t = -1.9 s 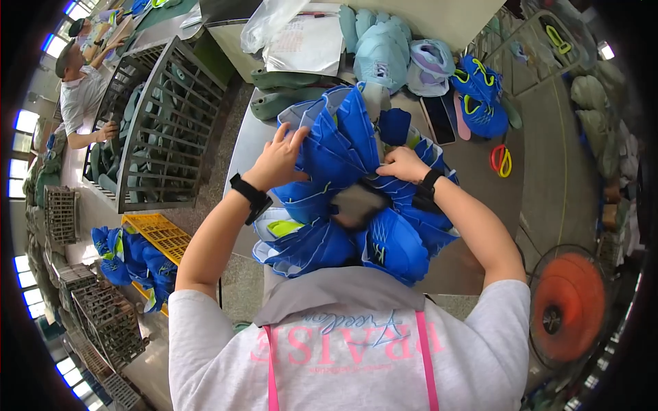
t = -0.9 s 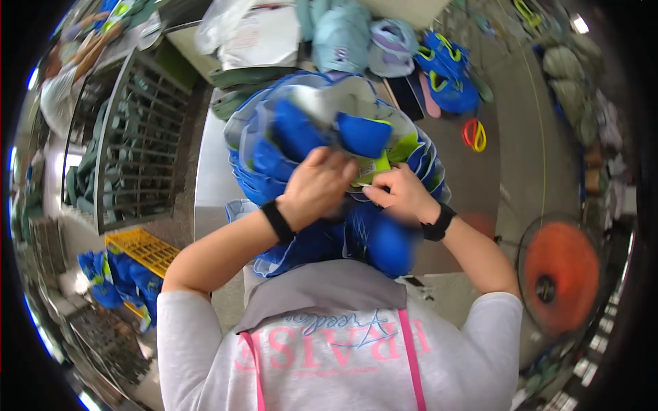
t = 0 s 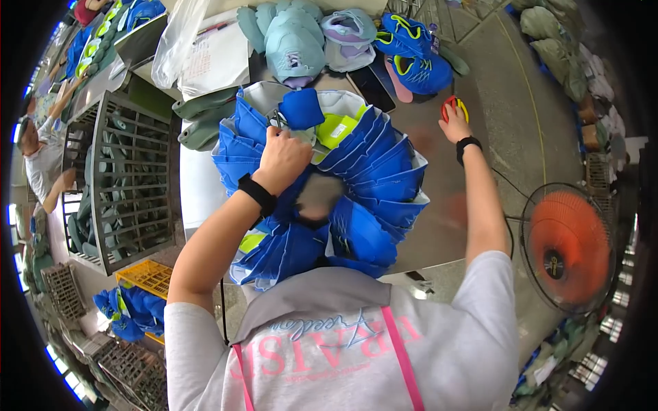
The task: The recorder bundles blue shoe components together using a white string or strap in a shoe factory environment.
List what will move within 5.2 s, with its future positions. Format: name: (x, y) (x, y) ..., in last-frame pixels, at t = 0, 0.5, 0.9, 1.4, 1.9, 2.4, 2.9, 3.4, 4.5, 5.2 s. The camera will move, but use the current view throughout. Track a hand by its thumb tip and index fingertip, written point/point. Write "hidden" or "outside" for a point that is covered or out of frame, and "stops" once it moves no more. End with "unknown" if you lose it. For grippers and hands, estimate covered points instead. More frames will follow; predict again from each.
stack of blue shoe uppers: (255, 164) (254, 164) (254, 173) (256, 163) (258, 165) (255, 169) (253, 176) (258, 198) (243, 209) (218, 211)
stack of blue shoe uppers: (386, 185) (379, 172) (376, 183) (378, 195) (380, 195) (372, 202) (376, 187) (370, 185) (373, 208) (351, 197)
red and yellow scissors: (454, 108) (446, 130) (444, 177) (390, 167) (359, 153) (356, 163) (443, 150) hidden (429, 197) hidden
white string: (321, 150) hidden hidden hidden (318, 148) (316, 150) (307, 139) (297, 116) hidden (326, 293)
left hand: (306, 154)/(297, 158) (315, 152)/(313, 150) (317, 147)/(317, 140) (316, 137)/(311, 136) (318, 139)/(315, 135) (318, 141)/(314, 139) (306, 137)/(302, 134) (273, 124)/(266, 123) (245, 273)/(276, 259) (196, 269)/(214, 270)
right hand: (441, 121)/(447, 104) (446, 133)/(462, 132) (445, 179)/(452, 171) (391, 171)/(389, 147) (364, 153)/(362, 142) (356, 160)/(361, 146) (443, 151)/(448, 146) (352, 109)/(346, 100) (321, 269)/(318, 241) (352, 277)/(347, 274)

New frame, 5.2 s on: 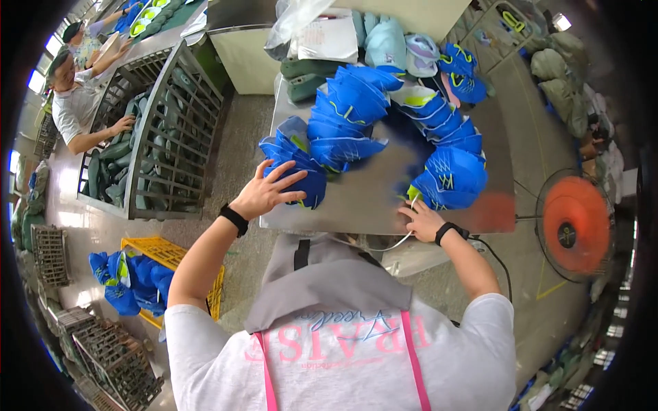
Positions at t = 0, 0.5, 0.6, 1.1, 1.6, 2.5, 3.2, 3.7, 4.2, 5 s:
stack of blue shoe uppers: (334, 134) (332, 136) (338, 137) (333, 144) (315, 119) (215, 40) outside outside outside outside
stack of blue shoe uppers: (450, 142) (450, 142) (450, 142) (450, 142) (450, 142) (450, 142) (450, 142) (450, 142) (450, 142) (446, 122)
white string: (396, 244) (382, 226) stops
left hand: (282, 194)/(306, 195) (289, 197)/(275, 170) (284, 191)/(289, 175) (285, 158)/(308, 160) (243, 178)/(245, 116) (161, 91)/(143, 79) outside outside outside (408, 131)/(433, 111)
right hand: (417, 231)/(413, 229) (364, 106)/(369, 79) (363, 79)/(376, 56) (363, 127)/(374, 106) (376, 114)/(364, 104) (211, 36)/(214, 36) outside outside (219, 0)/outside (308, 197)/(338, 208)

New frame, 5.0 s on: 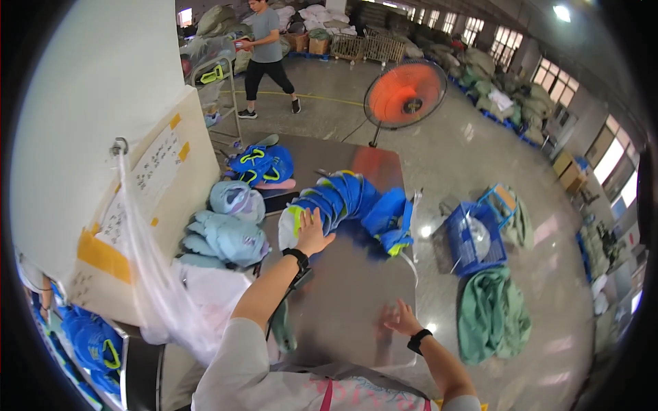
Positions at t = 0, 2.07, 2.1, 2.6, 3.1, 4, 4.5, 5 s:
stack of blue shoe uppers: (347, 203) (443, 285) (443, 291) outside outside hidden hidden hidden
white string: (410, 265) hidden hidden hidden outside hidden hidden hidden
left hand: (332, 237)/(314, 208) (420, 299)/(420, 276) (425, 305)/(423, 281) outside outside unknown
right hand: (385, 326)/(393, 302) (419, 305)/(396, 308) (416, 307)/(392, 311) outside outside outside unknown

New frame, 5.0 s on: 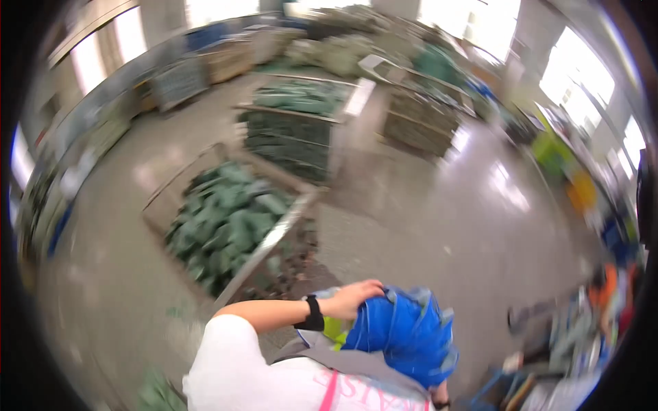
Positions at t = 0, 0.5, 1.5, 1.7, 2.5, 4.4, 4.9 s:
stack of blue shoe uppers: (401, 331) (532, 233) (569, 216) (578, 213) (615, 239) (610, 331) (617, 313)
white string: hidden hidden hidden hidden hidden (614, 308) (612, 268)
left hand: (369, 311)/(383, 294) (516, 203)/(528, 194) (567, 197)/(571, 196) (575, 195)/(578, 194) (614, 229)/(616, 226) (606, 320)/(608, 323) (613, 308)/(616, 310)
right hand: (415, 388)/(409, 364) (530, 278)/(533, 269) (565, 236)/(564, 241) (577, 229)/(575, 234) (612, 243)/(614, 252) (614, 305)/(613, 302) (611, 257)/(609, 257)

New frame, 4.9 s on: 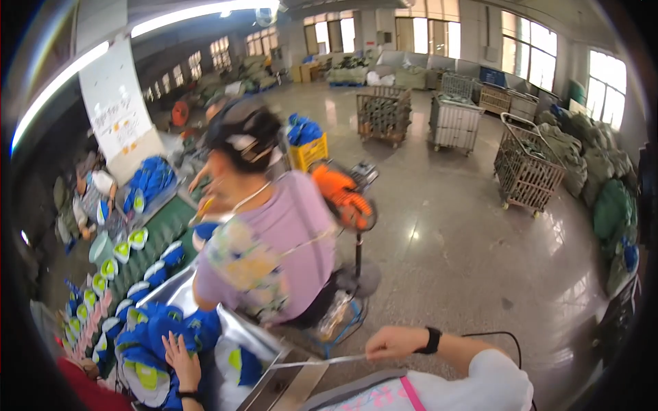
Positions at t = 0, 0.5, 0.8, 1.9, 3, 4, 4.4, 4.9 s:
white string: (324, 361) (446, 274) (459, 224) (429, 145) (376, 113) (341, 105) (329, 104) (313, 107)
left hand: (194, 358)/(180, 339) (430, 292)/(425, 295) (454, 208)/(458, 211) (420, 146)/(418, 150) (375, 112)/(376, 113) (339, 105)/(339, 106) (328, 101)/(328, 103) (296, 124)/(289, 124)
right hand: (370, 359)/(375, 357) (464, 267)/(462, 267) (463, 239)/(458, 242) (436, 141)/(434, 143) (375, 113)/(378, 115) (342, 104)/(342, 105) (331, 107)/(331, 107) (312, 105)/(312, 106)

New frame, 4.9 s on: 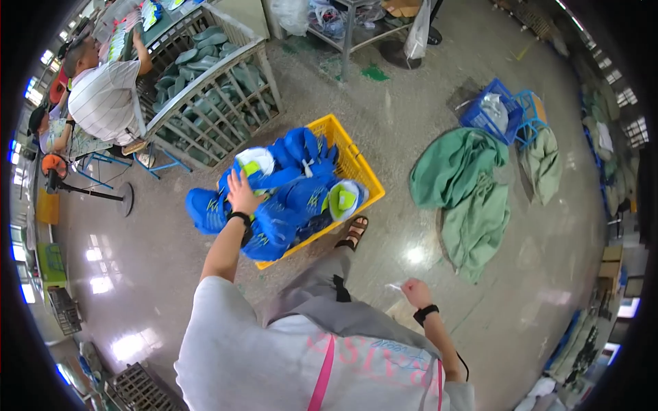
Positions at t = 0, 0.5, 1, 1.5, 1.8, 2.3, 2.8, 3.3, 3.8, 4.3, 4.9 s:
white string: (395, 287) (427, 192) (446, 138) (435, 60) (433, 42) hidden hidden hidden hidden hidden hidden
tied bundle of blue shoe uppers: (245, 206) (240, 205) (302, 106) (383, 51) (370, 50) (380, 49) (406, 50) (423, 54) (440, 30) outside outside
left hand: (264, 197)/(242, 172) (236, 192)/(225, 187) (274, 23)/(248, 22) (376, 29)/(368, 31) (372, 34)/(363, 34) (390, 36)/(380, 38) (420, 40)/(414, 45) (428, 37)/(423, 47) (452, 1)/outside (450, 15)/(442, 14) (434, 19)/(427, 20)
right hand: (402, 289)/(406, 288) (439, 190)/(439, 192) (454, 134)/(453, 135) (441, 64)/(440, 64) (439, 43)/(438, 44) (420, 27)/(418, 29) (395, 16)/(392, 21) (429, 45)/(421, 48) (427, 20)/(422, 20) outside outside

